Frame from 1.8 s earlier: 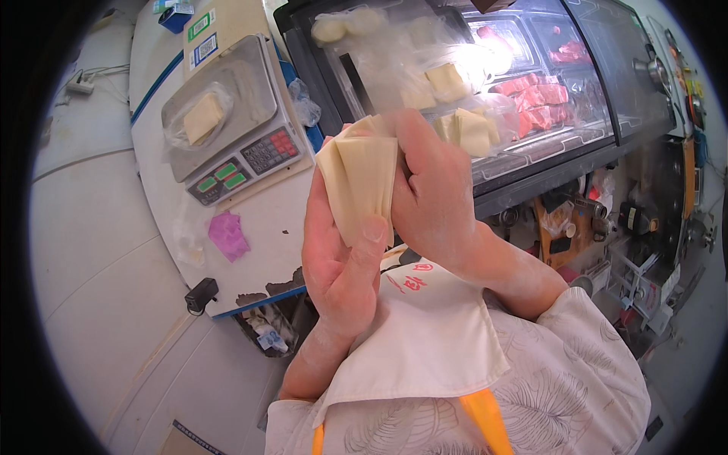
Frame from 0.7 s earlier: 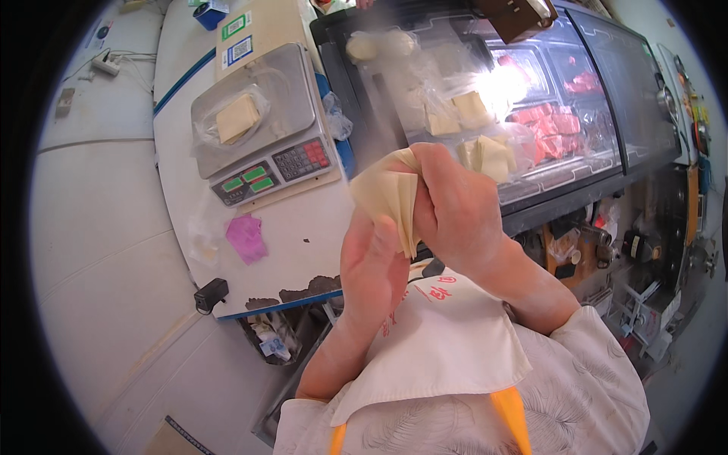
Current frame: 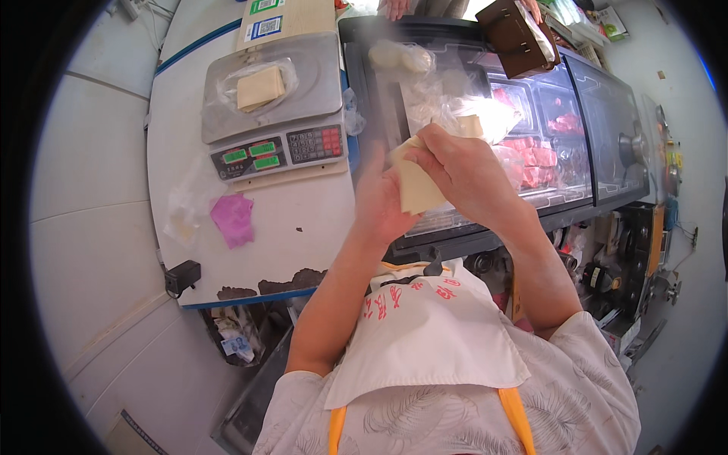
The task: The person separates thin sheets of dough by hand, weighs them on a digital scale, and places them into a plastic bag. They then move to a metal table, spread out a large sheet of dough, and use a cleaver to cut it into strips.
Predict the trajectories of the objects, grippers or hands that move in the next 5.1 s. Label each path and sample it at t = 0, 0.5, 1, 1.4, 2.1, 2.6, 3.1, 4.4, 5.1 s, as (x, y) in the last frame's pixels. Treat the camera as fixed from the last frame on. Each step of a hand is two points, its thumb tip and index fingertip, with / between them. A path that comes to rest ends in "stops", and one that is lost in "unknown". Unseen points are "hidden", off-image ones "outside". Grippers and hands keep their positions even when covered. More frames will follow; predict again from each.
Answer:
stack of square dough wrappers: (416, 177) (379, 174) (397, 175) (372, 182) (278, 106) (256, 90) stops
stack of square dough wrappers: (469, 126) (469, 126) (469, 126) (469, 126) (469, 126) (469, 126) (469, 126) (468, 129) (452, 197)
left hand: (376, 143)/(428, 141) (376, 181)/(399, 171) (393, 158)/(395, 153) (383, 168)/(360, 170) (253, 102)/(268, 102) (244, 76)/(233, 90) (279, 237)/(284, 246) (358, 253)/(358, 258) (451, 184)/(452, 178)
right hand: (415, 155)/(428, 153) (469, 153)/(454, 165) (460, 145)/(454, 152) (388, 169)/(353, 159) (280, 88)/(286, 90) (265, 75)/(282, 71) (491, 117)/(484, 113) (483, 135)/(480, 126) (477, 168)/(464, 175)

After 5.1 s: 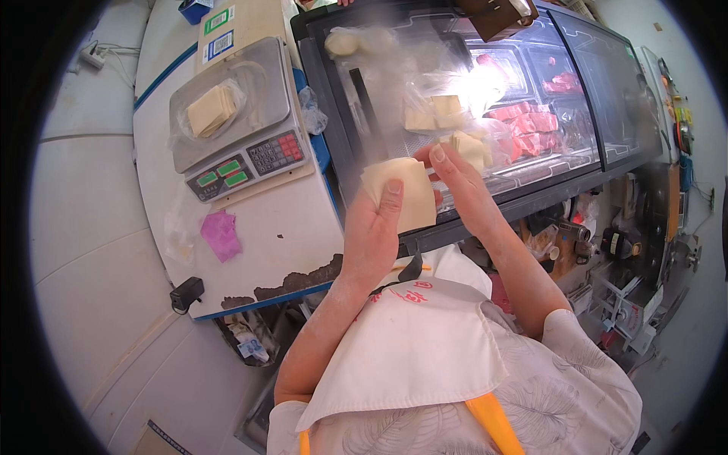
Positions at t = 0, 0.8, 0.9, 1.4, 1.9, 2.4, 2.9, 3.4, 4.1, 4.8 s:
stack of square dough wrappers: (402, 193) (445, 188) (476, 219) (439, 225) (406, 192) (417, 193) (363, 239) (408, 243) (371, 204) (332, 256)
left hand: (396, 180)/(405, 170) (352, 211)/(377, 220) (357, 210)/(380, 225) (377, 210)/(389, 223) (400, 167)/(416, 155) (374, 166)/(411, 156) (353, 187)/(379, 179) (385, 173)/(392, 170) (356, 187)/(353, 184) (311, 190)/(343, 224)
right hand: (431, 154)/(423, 163) (487, 153)/(468, 149) (463, 155)/(452, 147) (431, 162)/(418, 166) (406, 172)/(404, 167) (418, 156)/(429, 152) (468, 143)/(456, 151) (449, 151)/(446, 158) (410, 168)/(375, 170) (342, 269)/(335, 240)

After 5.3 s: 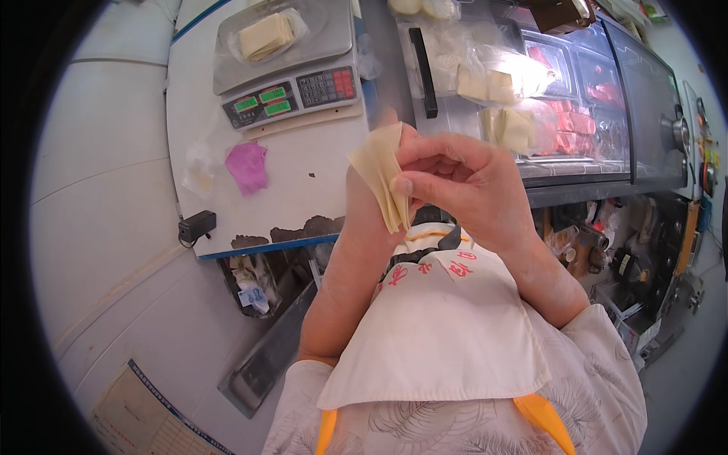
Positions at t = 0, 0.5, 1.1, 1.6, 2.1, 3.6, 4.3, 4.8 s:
stack of square dough wrappers: (383, 174) (373, 172) (370, 175) (384, 181) (383, 173) (361, 173) (364, 179) (366, 180)
left hand: (378, 116)/(400, 152) (374, 124)/(395, 140) (352, 114)/(380, 153) (357, 107)/(377, 155) (357, 105)/(372, 151) (396, 173)/(367, 126) (362, 157)/(375, 132) (348, 150)/(382, 143)
right hand: (403, 182)/(396, 163) (401, 195)/(396, 172) (408, 185)/(405, 154) (393, 193)/(391, 179) (387, 187)/(389, 173) (389, 223)/(379, 207) (388, 221)/(390, 212) (391, 207)/(397, 191)

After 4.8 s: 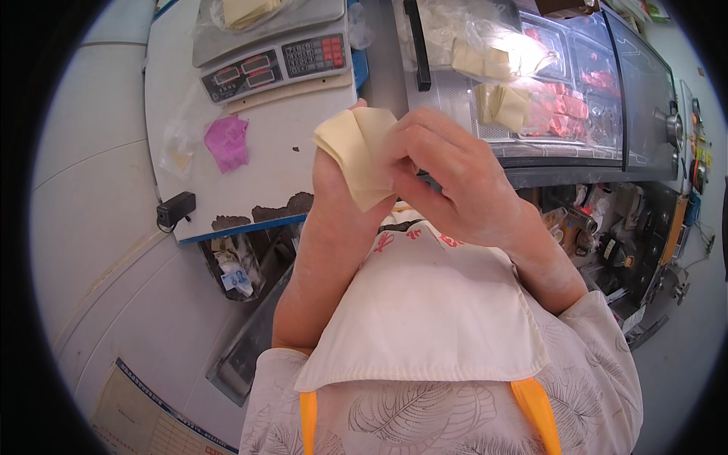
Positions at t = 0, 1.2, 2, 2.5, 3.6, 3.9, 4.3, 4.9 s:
stack of square dough wrappers: (359, 151) (509, 107) stops
stack of square dough wrappers: (468, 58) (468, 58) (454, 69) (498, 41) (478, 64) (470, 107) (426, 125) (451, 114)
left hand: (340, 118)/(377, 111) (500, 114)/(491, 113) (443, 50)/(437, 50) (454, 55)/(452, 64) (391, 113)/(403, 134) (406, 116)/(416, 130) (409, 74)/(454, 63) (473, 136)/(454, 71)
right hand: (389, 180)/(397, 162) (522, 111)/(525, 110) (460, 63)/(460, 59) (507, 52)/(505, 46) (502, 55)/(485, 51) (462, 74)/(451, 73) (433, 79)/(429, 81) (474, 81)/(453, 76)

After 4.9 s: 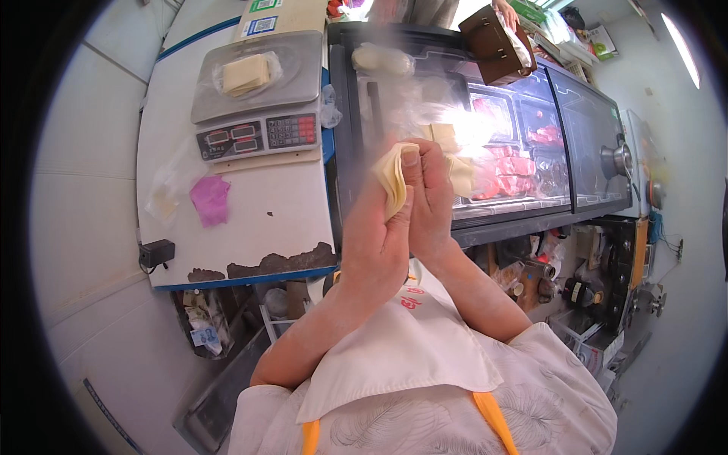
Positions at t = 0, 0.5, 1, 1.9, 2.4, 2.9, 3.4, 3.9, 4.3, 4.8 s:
stack of square dough wrappers: (394, 177) (384, 182) (361, 198) (347, 192) (332, 199) (348, 196) (344, 186) stops
left hand: (409, 191)/(396, 146) (387, 194)/(386, 158) (374, 214)/(357, 162) (353, 203)/(357, 165) (310, 189)/(332, 169) (342, 203)/(330, 183) (343, 225)/(328, 170) (342, 227)/(330, 169) (347, 223)/(339, 170) (350, 215)/(335, 171)
right hand: (409, 152)/(397, 150) (407, 159)/(413, 146) (375, 231)/(382, 199) (368, 197)/(363, 187) (364, 188)/(367, 176) (378, 174)/(379, 158) (364, 204)/(366, 181) (364, 216)/(359, 201) (366, 222)/(368, 205) (371, 215)/(374, 205)

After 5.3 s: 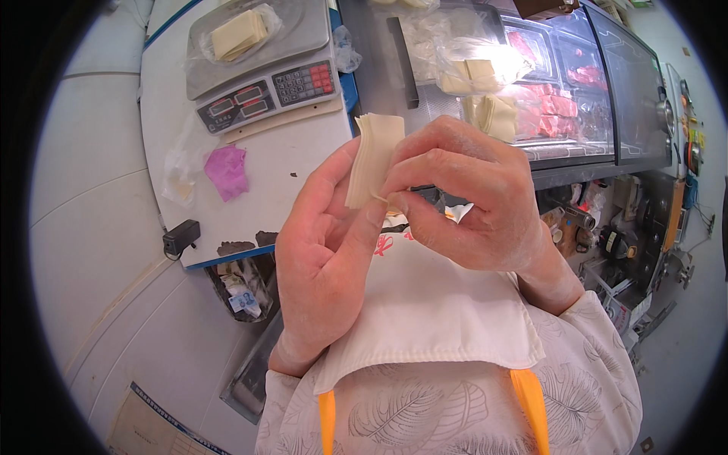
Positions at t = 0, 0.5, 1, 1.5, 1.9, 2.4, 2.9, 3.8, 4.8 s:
stack of square dough wrappers: (374, 160) (375, 160) (376, 160) (377, 157) (376, 151) (380, 144) (239, 33) (239, 34) (235, 41)
left hand: (380, 202)/(362, 143) (380, 201)/(364, 142) (391, 211)/(362, 140) (375, 204)/(360, 142) (382, 195)/(372, 136) (360, 159)/(352, 133) (224, 41)/(226, 44) (178, 128)/(184, 133) (234, 132)/(239, 133)
right hand: (404, 196)/(405, 190) (403, 197)/(405, 190) (402, 200)/(405, 194) (403, 197)/(404, 190) (399, 188)/(394, 171) (400, 136)/(388, 121) (246, 25)/(257, 20) (401, 34)/(406, 35) (238, 28)/(236, 24)

